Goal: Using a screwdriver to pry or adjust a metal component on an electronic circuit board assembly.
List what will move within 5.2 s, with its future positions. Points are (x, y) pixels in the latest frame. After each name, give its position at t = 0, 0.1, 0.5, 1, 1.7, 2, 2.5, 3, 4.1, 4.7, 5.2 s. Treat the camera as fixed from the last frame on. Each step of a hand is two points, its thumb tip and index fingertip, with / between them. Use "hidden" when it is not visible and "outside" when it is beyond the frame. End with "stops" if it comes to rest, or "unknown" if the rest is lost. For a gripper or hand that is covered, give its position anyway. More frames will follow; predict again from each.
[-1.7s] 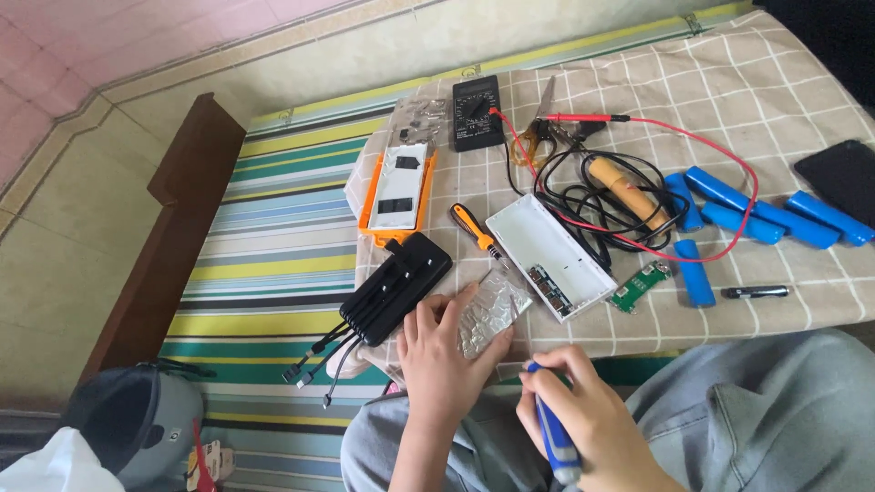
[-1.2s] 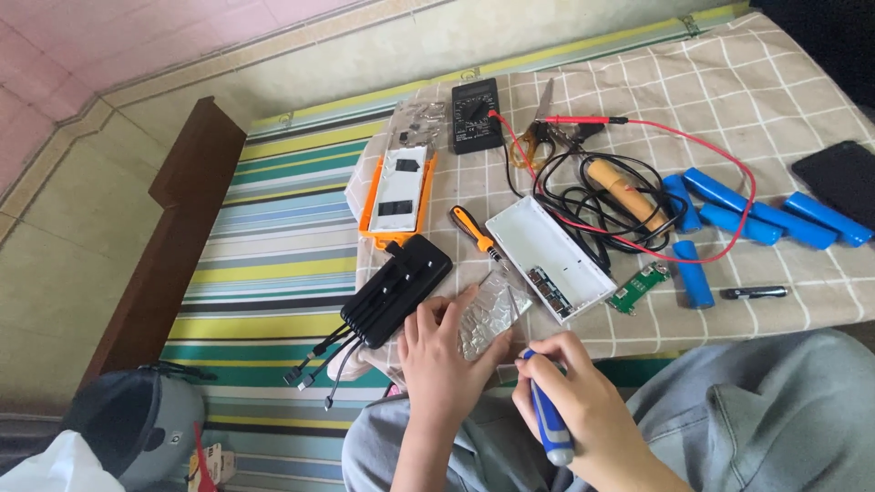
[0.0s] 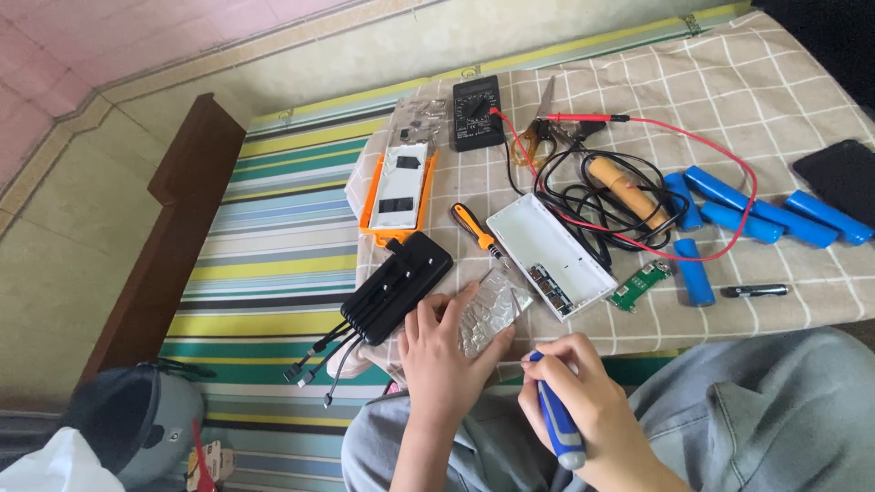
blue-handled screwdriver: (550, 406) (549, 402) (550, 396) (574, 393) (574, 410) (571, 407) (572, 386) (573, 404) (557, 404) (580, 408) (545, 411)
right hand: (527, 394)/(533, 374) (525, 392)/(532, 371) (527, 387)/(534, 369) (546, 390)/(556, 377) (545, 409)/(552, 392) (541, 402)/(550, 385) (541, 382)/(550, 366) (545, 398)/(553, 378) (534, 395)/(543, 380) (557, 400)/(558, 381) (529, 413)/(537, 399)

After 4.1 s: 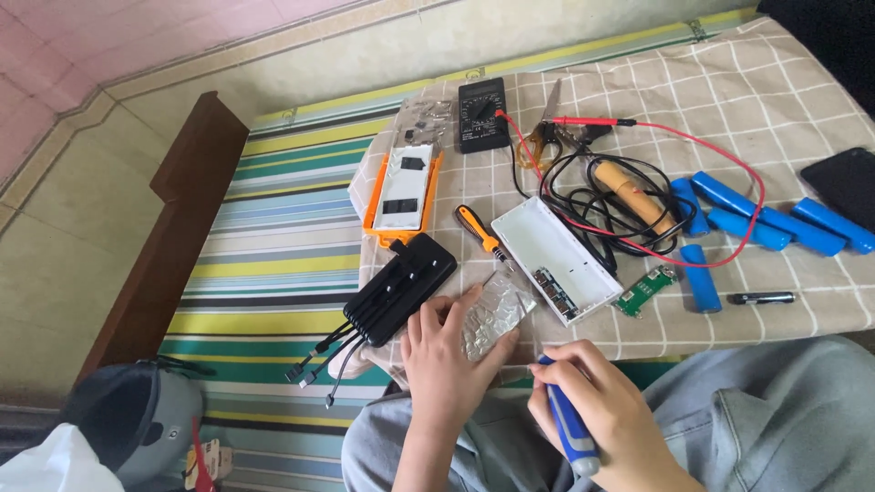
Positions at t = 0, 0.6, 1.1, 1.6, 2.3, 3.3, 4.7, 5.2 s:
blue-handled screwdriver: (561, 407) (583, 412) (548, 414) (539, 415) (528, 409) (533, 403) (518, 412) (508, 401)
right hand: (537, 399)/(547, 384) (560, 404)/(562, 384) (531, 417)/(541, 403) (523, 416)/(529, 397) (518, 415)/(518, 391) (521, 401)/(523, 385) (523, 430)/(507, 402) (501, 404)/(497, 373)

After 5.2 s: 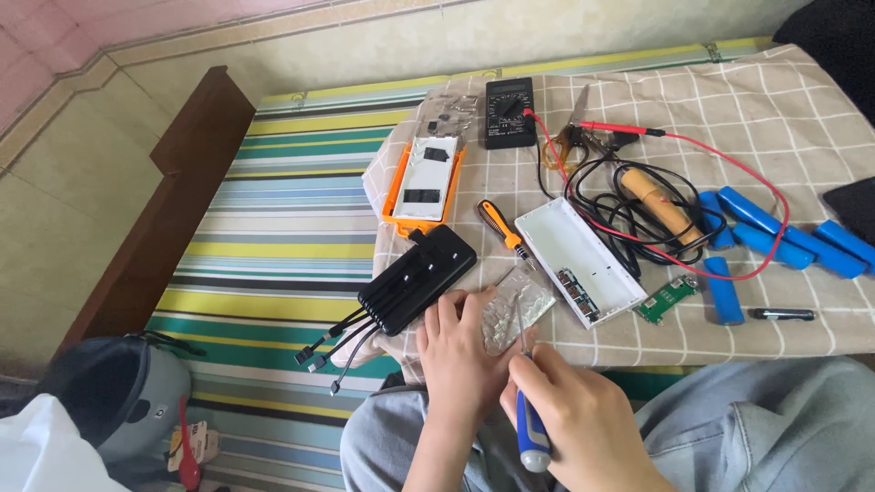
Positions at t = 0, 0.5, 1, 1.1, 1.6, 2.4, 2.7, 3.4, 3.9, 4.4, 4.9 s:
blue-handled screwdriver: (528, 400) (539, 411) (544, 406) (545, 404) (536, 397) (549, 404) (548, 387) (556, 403) (549, 405) (541, 424) (539, 415)
right hand: (518, 404)/(518, 372) (533, 418)/(532, 398) (530, 405)/(535, 384) (528, 404)/(534, 384) (519, 396)/(531, 380) (535, 405)/(544, 382) (535, 381)/(541, 359) (539, 400)/(548, 380) (536, 414)/(539, 385) (530, 433)/(531, 404) (523, 419)/(529, 394)

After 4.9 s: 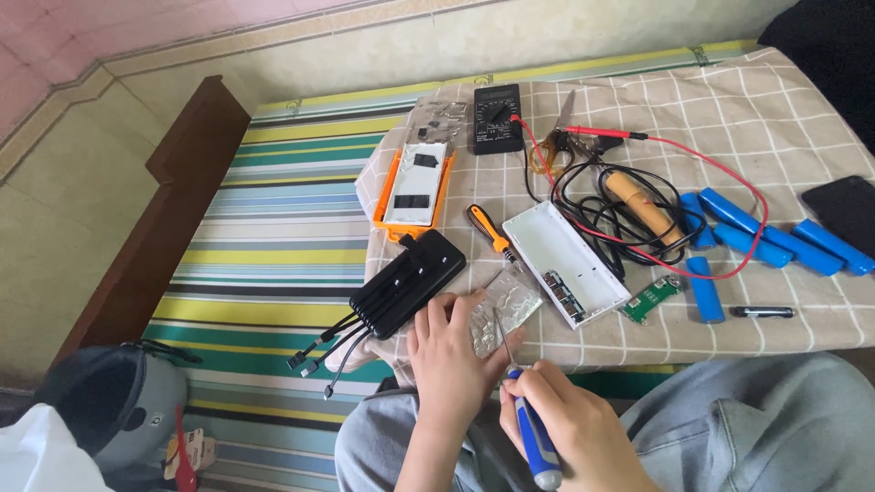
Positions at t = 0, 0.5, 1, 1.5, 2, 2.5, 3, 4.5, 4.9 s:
blue-handled screwdriver: (526, 414) (534, 426) (543, 414) (602, 385) (579, 392) (569, 418) (561, 404) (541, 391) (534, 399)
silver foil battery pack: (500, 312) (500, 311) (500, 311) (485, 309) (485, 302) (490, 315) stops
left hand: (522, 334)/(476, 295) (520, 334)/(476, 295) (517, 335)/(479, 293) (504, 331)/(483, 308) (487, 348)/(441, 306) (506, 356)/(455, 312) stops
right hand: (511, 419)/(516, 394) (514, 428)/(518, 406) (528, 416)/(529, 400) (555, 379)/(584, 370) (566, 413)/(566, 371) (560, 439)/(556, 417) (550, 425)/(545, 416) (531, 409)/(522, 391) (526, 417)/(517, 399)

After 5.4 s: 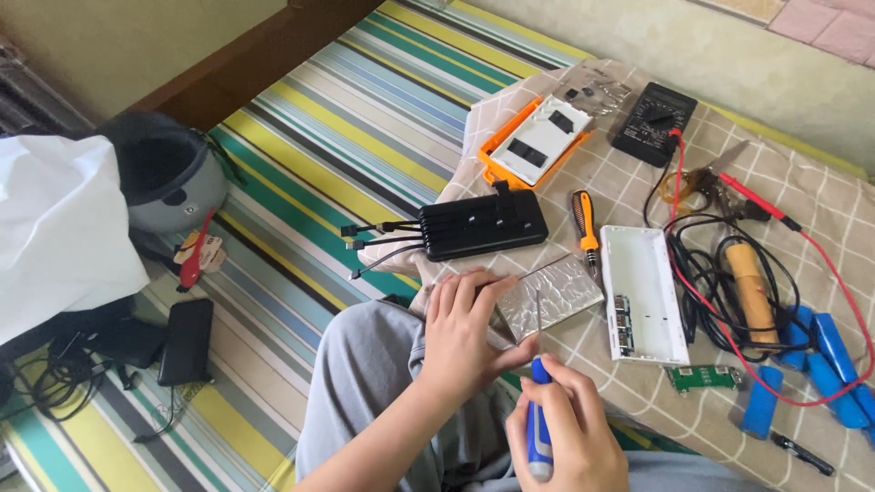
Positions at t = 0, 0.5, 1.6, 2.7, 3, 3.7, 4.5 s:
blue-handled screwdriver: (540, 403) (537, 404) (630, 246) (650, 252) (647, 250) stops
right hand: (525, 412)/(524, 387) (521, 409)/(522, 390) (629, 226)/(636, 241) (642, 237)/(647, 241) (639, 233)/(638, 242) (641, 226)/(644, 239) (636, 226)/(639, 239)

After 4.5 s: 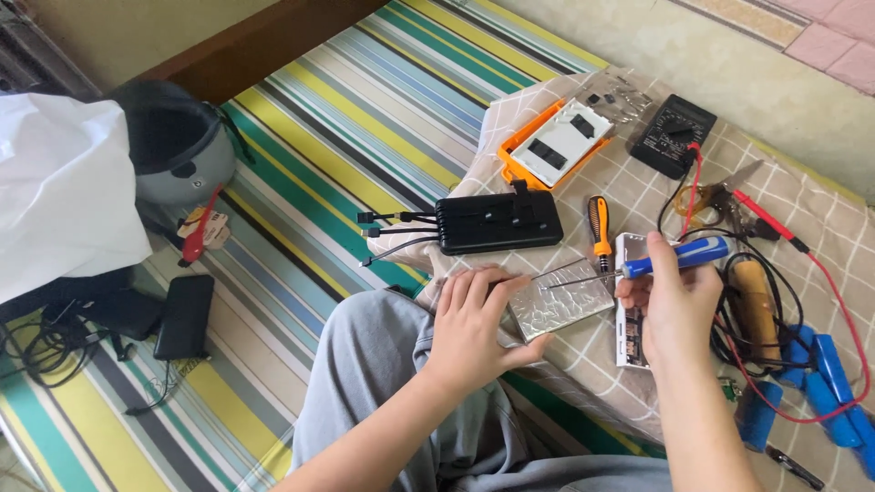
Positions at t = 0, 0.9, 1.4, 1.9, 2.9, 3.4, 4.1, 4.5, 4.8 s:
blue-handled screwdriver: (663, 260) (683, 281) (680, 273) (676, 273) (684, 275) stops
right hand: (656, 238)/(657, 251) (656, 262)/(664, 275) (645, 269)/(650, 275) (639, 271)/(641, 276) (646, 268)/(650, 275) stops

